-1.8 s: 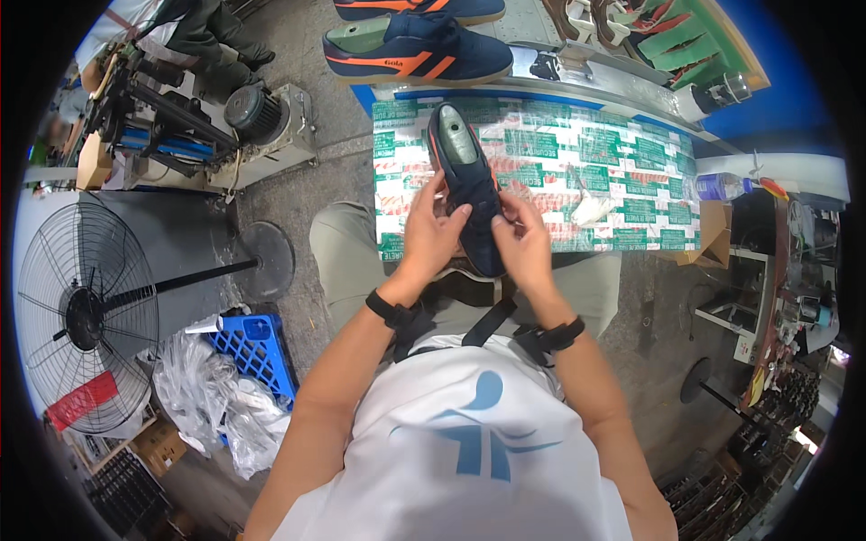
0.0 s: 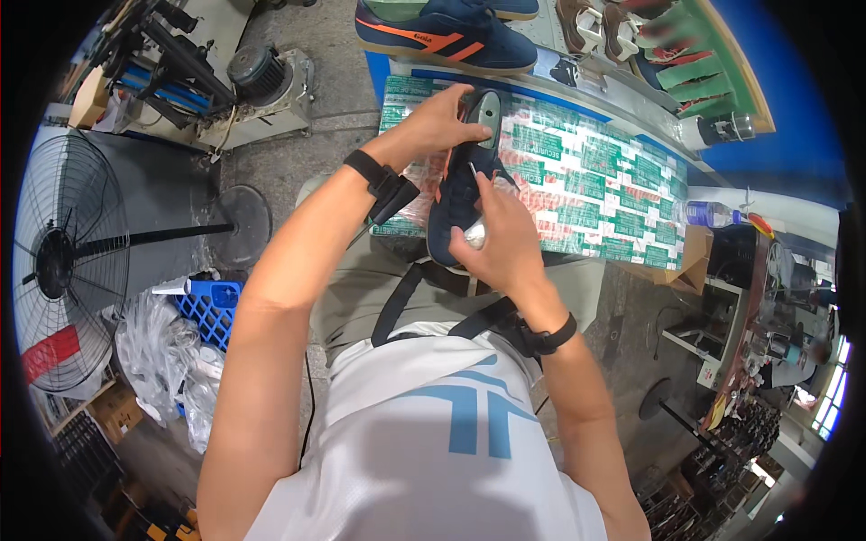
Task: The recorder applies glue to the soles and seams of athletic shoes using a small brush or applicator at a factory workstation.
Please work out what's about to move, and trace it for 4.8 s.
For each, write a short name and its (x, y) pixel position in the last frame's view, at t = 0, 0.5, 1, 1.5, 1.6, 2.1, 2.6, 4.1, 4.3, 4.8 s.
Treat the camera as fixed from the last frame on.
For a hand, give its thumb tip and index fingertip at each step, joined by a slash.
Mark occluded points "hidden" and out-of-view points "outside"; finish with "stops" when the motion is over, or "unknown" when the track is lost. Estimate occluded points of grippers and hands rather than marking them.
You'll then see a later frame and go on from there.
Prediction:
navy sneaker with orange stripes: (464, 183) (466, 176) (469, 163) (467, 179) (466, 179) (467, 182) (461, 167) (470, 179) (465, 186) (510, 180)
white-handled applicator tool: (475, 233) (484, 193) (451, 225) (504, 238) (498, 224) (509, 290) (464, 237) (538, 241) (551, 234) (578, 219)
left hand: (488, 130)/(470, 89) (490, 135)/(471, 100) (483, 136)/(459, 105) (492, 135)/(464, 94) (500, 137)/(464, 96) (496, 135)/(467, 95) (490, 135)/(459, 94) (498, 130)/(469, 98) (445, 153)/(450, 161) (472, 173)/(478, 180)
right hand: (455, 233)/(481, 176) (470, 206)/(477, 175) (429, 241)/(441, 192) (477, 242)/(500, 185) (477, 228)/(502, 174) (491, 300)/(503, 229) (438, 243)/(461, 188) (518, 240)/(547, 193) (544, 226)/(573, 192) (506, 199)/(533, 186)

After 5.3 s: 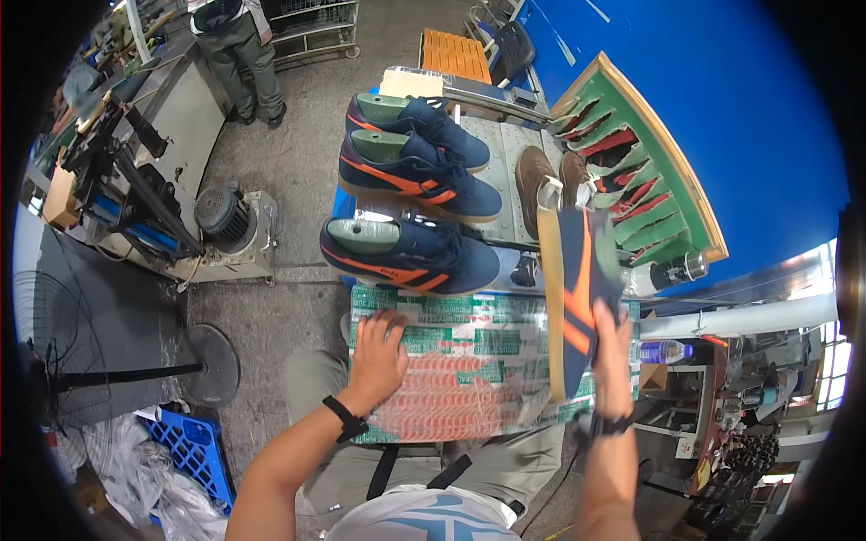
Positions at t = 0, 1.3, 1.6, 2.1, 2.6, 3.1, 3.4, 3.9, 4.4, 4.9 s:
navy sneaker with orange stripes: (579, 291) (440, 95) (440, 95) (440, 95) (440, 95) (440, 95) (440, 95) hidden hidden hidden
pair of brown and white sneakers: (551, 180) (551, 180) (543, 198) (535, 205) (535, 204) (470, 104) (406, 111) (419, 116) stops
navy sneaker with orange stripes: hidden hidden (598, 228) (598, 228) (598, 228) (598, 228) (598, 228) (598, 228) (589, 209) (607, 273)
left hand: (401, 350)/(404, 320) (395, 359)/(398, 327) (394, 357)/(398, 326) (402, 352)/(402, 322) (402, 351)/(403, 322) (400, 356)/(402, 326) (399, 358)/(402, 327) (398, 356)/(404, 323) (388, 361)/(390, 328) (389, 352)/(392, 322)
right hand: (596, 302)/(594, 291) (546, 231)/(552, 190) (515, 219)/(526, 212) (536, 204)/(537, 203) (540, 200)/(537, 203) (461, 71)/(458, 76) (368, 82)/(384, 94) (626, 203)/(638, 205) (582, 196)/(595, 202) (606, 289)/(597, 263)

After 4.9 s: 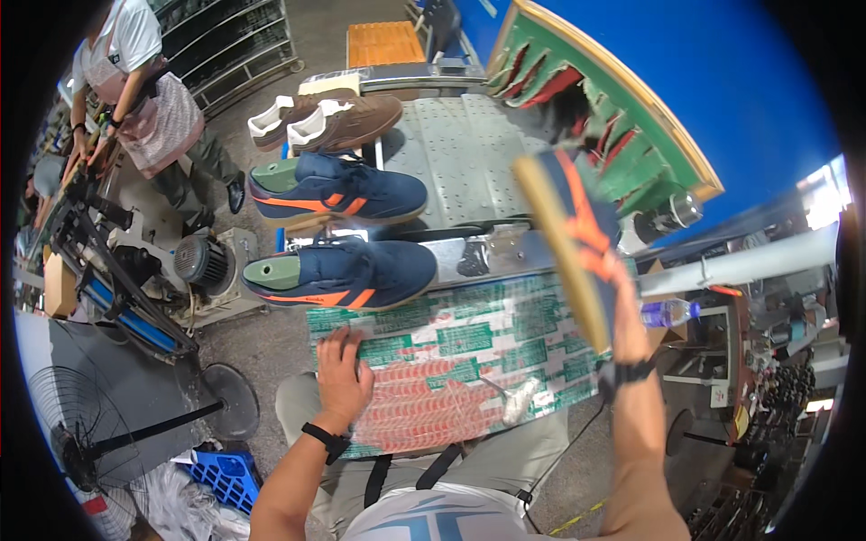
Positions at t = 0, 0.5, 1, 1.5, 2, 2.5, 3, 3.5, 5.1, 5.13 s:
white-handled applicator tool: (518, 400) (518, 400) (518, 400) (518, 400) (522, 415) (526, 429) (530, 443) (441, 441) (437, 466) (433, 462)
navy sneaker with orange stripes: (574, 243) (405, 385) (398, 382) (399, 387) (407, 380) (406, 385) (404, 400) (396, 424) (399, 406) (398, 405)
navy sneaker with orange stripes: hidden hidden (585, 157) (580, 166) (496, 353) (457, 377) stops
left hand: (363, 366)/(358, 336) (421, 406)/(388, 362) (415, 413)/(376, 366) (415, 420)/(378, 370) (421, 390)/(381, 349) (425, 423)/(378, 377) (424, 406)/(401, 405) (336, 378)/(338, 362) (420, 360)/(399, 303) (419, 359)/(398, 303)
right hand: (579, 261)/(564, 232) (448, 404)/(439, 390) (562, 168)/(599, 160) (583, 138)/(570, 146) (503, 379)/(506, 352) (509, 413)/(502, 383) (554, 415)/(526, 400) (435, 446)/(439, 402) (430, 459)/(434, 416) (429, 454)/(432, 411)

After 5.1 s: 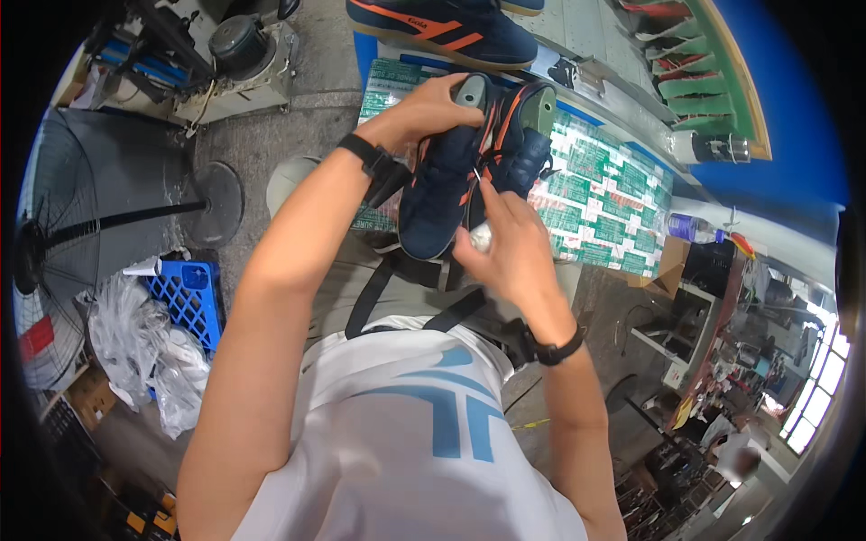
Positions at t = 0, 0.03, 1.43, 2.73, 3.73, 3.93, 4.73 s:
white-handled applicator tool: (480, 235) (476, 230) (442, 259) (486, 313) (489, 269) (474, 257) (523, 218)
navy sneaker with orange stripes: (441, 173) (441, 172) (442, 194) (446, 186) (444, 185) (450, 184) (473, 206)
left hand: (486, 128)/(472, 83) (484, 128)/(470, 83) (461, 160)/(464, 144) (485, 122)/(486, 77) (492, 127)/(482, 85) (494, 127)/(485, 87) (513, 128)/(509, 136)
right hand: (464, 236)/(488, 182) (463, 230)/(487, 178) (424, 256)/(469, 206) (460, 320)/(480, 257) (465, 276)/(481, 219) (459, 259)/(481, 203) (506, 215)/(535, 166)

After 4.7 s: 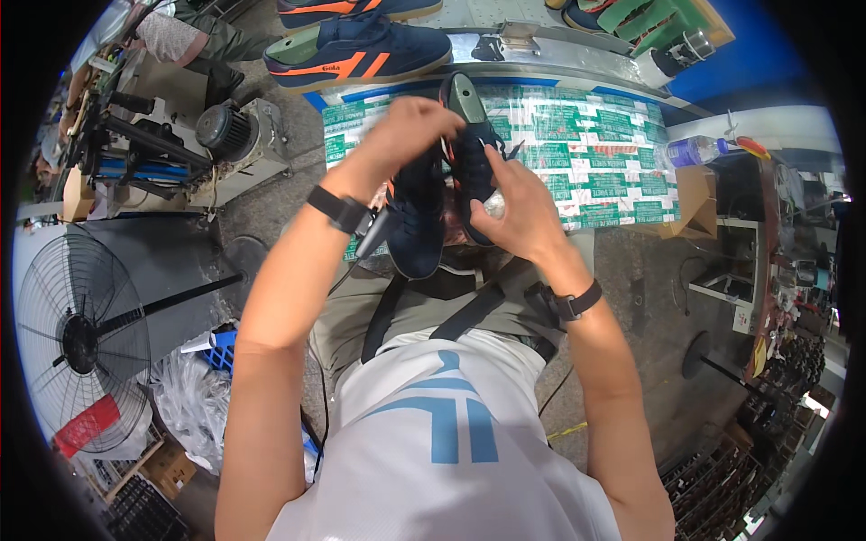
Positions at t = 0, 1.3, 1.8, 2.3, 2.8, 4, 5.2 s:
white-handled applicator tool: (494, 203) (519, 216) (517, 231) (500, 221) (490, 215) (524, 216) (568, 211)
navy sneaker with orange stripes: (472, 151) (477, 166) (481, 169) (481, 165) (479, 163) (479, 169) (486, 175)
left hand: (452, 122)/(455, 130) (486, 110)/(443, 93) (493, 115)/(453, 85) (491, 124)/(456, 79) (491, 126)/(455, 81) (488, 126)/(457, 79) (503, 130)/(476, 92)
right hand: (479, 205)/(489, 149) (507, 219)/(514, 164) (494, 240)/(502, 183) (485, 226)/(489, 167) (472, 222)/(477, 172) (509, 220)/(515, 171) (545, 213)/(551, 182)

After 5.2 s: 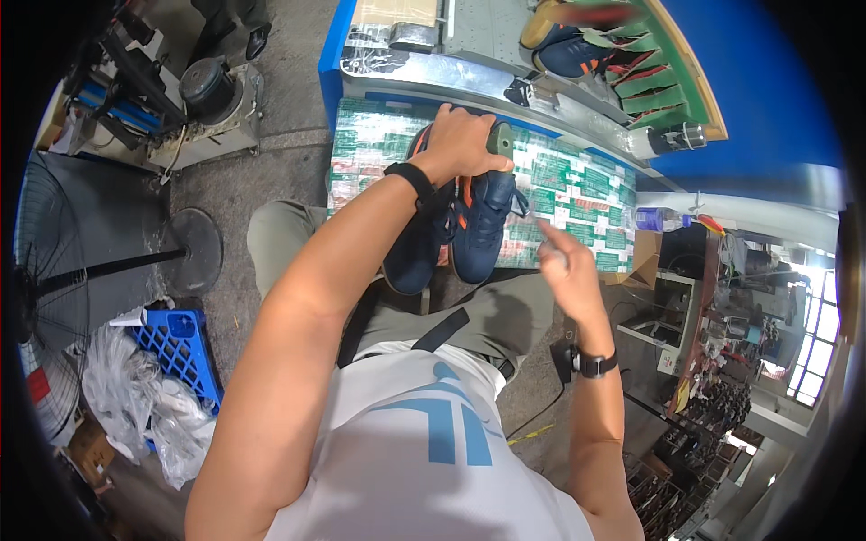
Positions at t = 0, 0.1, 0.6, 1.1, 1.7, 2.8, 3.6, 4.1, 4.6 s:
white-handled applicator tool: (556, 254) (568, 229) (560, 215) stops
navy sneaker with orange stripes: (419, 230) (419, 230) (419, 230) (419, 230) (419, 230) (429, 23) outside outside outside
navy sneaker with orange stripes: (484, 206) (477, 203) (486, 193) (532, 137) outside outside stops
left hand: (508, 169)/(489, 125) (502, 162)/(485, 119) (386, 154)/(376, 120) (388, 160)/(375, 125) (393, 167)/(382, 131) (386, 163)/(376, 127) (386, 166)/(378, 128) (380, 168)/(374, 130) (378, 170)/(373, 130)
right hand: (538, 253)/(543, 225) (550, 226)/(560, 204) (469, 205)/(509, 187) (550, 141)/(533, 139) outside (433, 14)/outside (425, 25)/outside (529, 42)/(563, 44) (528, 54)/(546, 30)

